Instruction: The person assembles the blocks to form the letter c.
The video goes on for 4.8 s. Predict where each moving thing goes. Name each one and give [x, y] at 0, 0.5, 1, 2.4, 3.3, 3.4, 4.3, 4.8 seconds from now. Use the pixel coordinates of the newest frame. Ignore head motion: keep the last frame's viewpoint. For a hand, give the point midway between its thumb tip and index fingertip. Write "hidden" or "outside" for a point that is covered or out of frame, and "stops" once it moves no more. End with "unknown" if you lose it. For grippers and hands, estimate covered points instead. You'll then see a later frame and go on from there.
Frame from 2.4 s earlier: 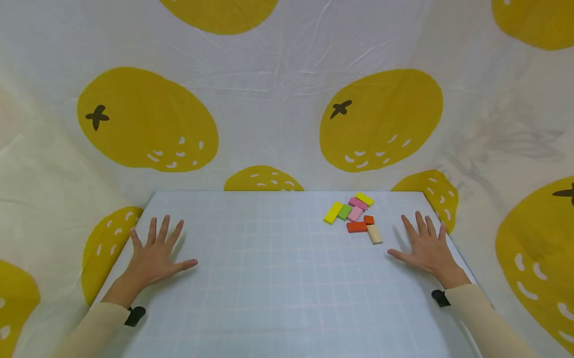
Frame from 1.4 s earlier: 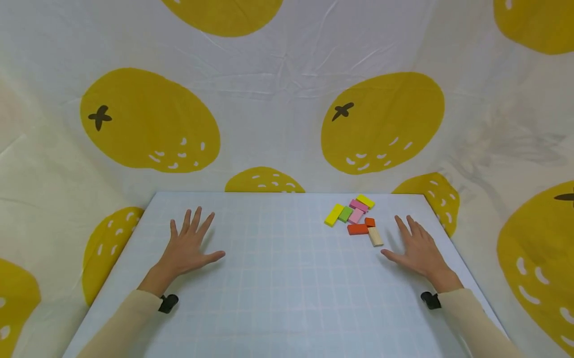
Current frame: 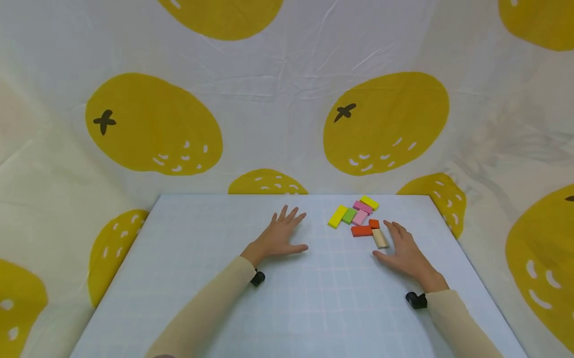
long yellow block: [337, 217] [337, 217] [338, 216] [335, 227] [334, 229] [334, 230] [305, 231] [291, 234]
plain wooden block: [379, 239] [379, 239] [379, 239] [379, 238] [378, 239] [378, 240] [365, 242] [341, 249]
left hand: [306, 232] [335, 232] [340, 237] [338, 229] [336, 232] [335, 233] [307, 234] [293, 237]
right hand: [380, 239] [378, 237] [382, 236] [377, 237] [378, 243] [378, 243] [365, 245] [341, 253]

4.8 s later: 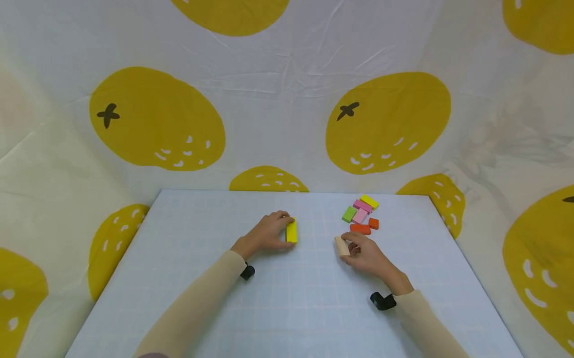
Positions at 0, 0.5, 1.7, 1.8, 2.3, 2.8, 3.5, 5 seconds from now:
long yellow block: [291, 232] [280, 235] [268, 242] [268, 243] [269, 243] [269, 243] [270, 243] hidden
plain wooden block: [342, 247] [320, 252] [287, 269] [286, 270] [283, 271] [282, 270] [278, 268] [276, 269]
left hand: [293, 235] [281, 239] [270, 247] stops
right hand: [341, 250] [320, 256] [285, 272] [283, 272] [280, 274] [281, 275] [277, 272] [275, 274]

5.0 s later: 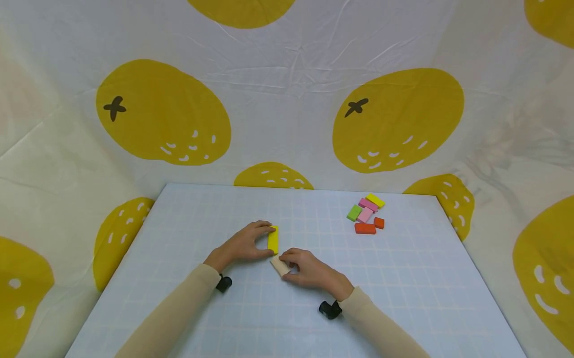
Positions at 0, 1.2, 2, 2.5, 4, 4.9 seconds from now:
long red-orange block: [365, 229] [365, 229] [365, 228] [365, 230] [343, 224] [329, 220]
right hand: [278, 271] [315, 245] [360, 229] [362, 230] [338, 226] [324, 222]

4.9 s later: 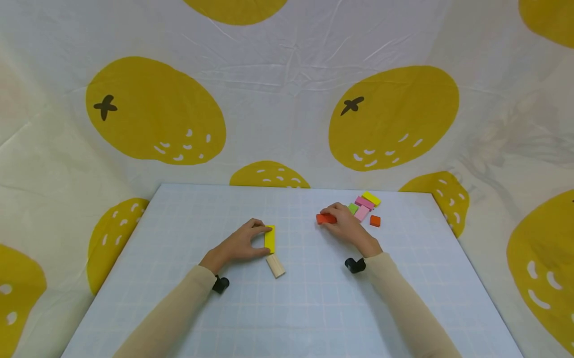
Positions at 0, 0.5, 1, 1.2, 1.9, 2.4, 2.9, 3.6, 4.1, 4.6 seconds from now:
long red-orange block: [326, 219] [320, 218] [313, 218] [309, 220] [299, 219] [292, 218] [284, 215] [280, 219] [281, 218] [276, 216]
right hand: [321, 221] [314, 220] [307, 221] [304, 222] [294, 222] [287, 221] [279, 219] [276, 221] [278, 218] [274, 216]

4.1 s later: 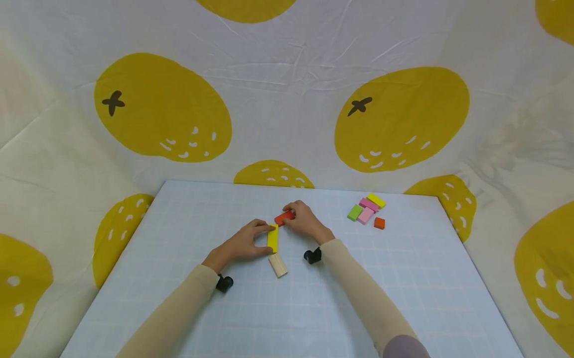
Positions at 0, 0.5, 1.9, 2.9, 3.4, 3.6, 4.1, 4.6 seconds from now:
green block: [355, 212] [355, 212] [355, 212] hidden hidden [347, 212] [344, 217] [341, 217]
right hand: [281, 217] [278, 215] [277, 214] [342, 203] [339, 206] [334, 208] [342, 213] [340, 217]

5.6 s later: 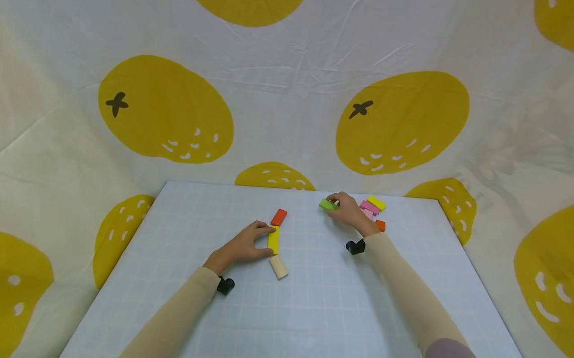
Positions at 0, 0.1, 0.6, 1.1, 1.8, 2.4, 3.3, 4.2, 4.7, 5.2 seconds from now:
green block: [328, 206] [325, 204] [314, 201] [305, 201] [294, 206] stops
right hand: [327, 207] [325, 205] [312, 201] [304, 201] [293, 206] stops

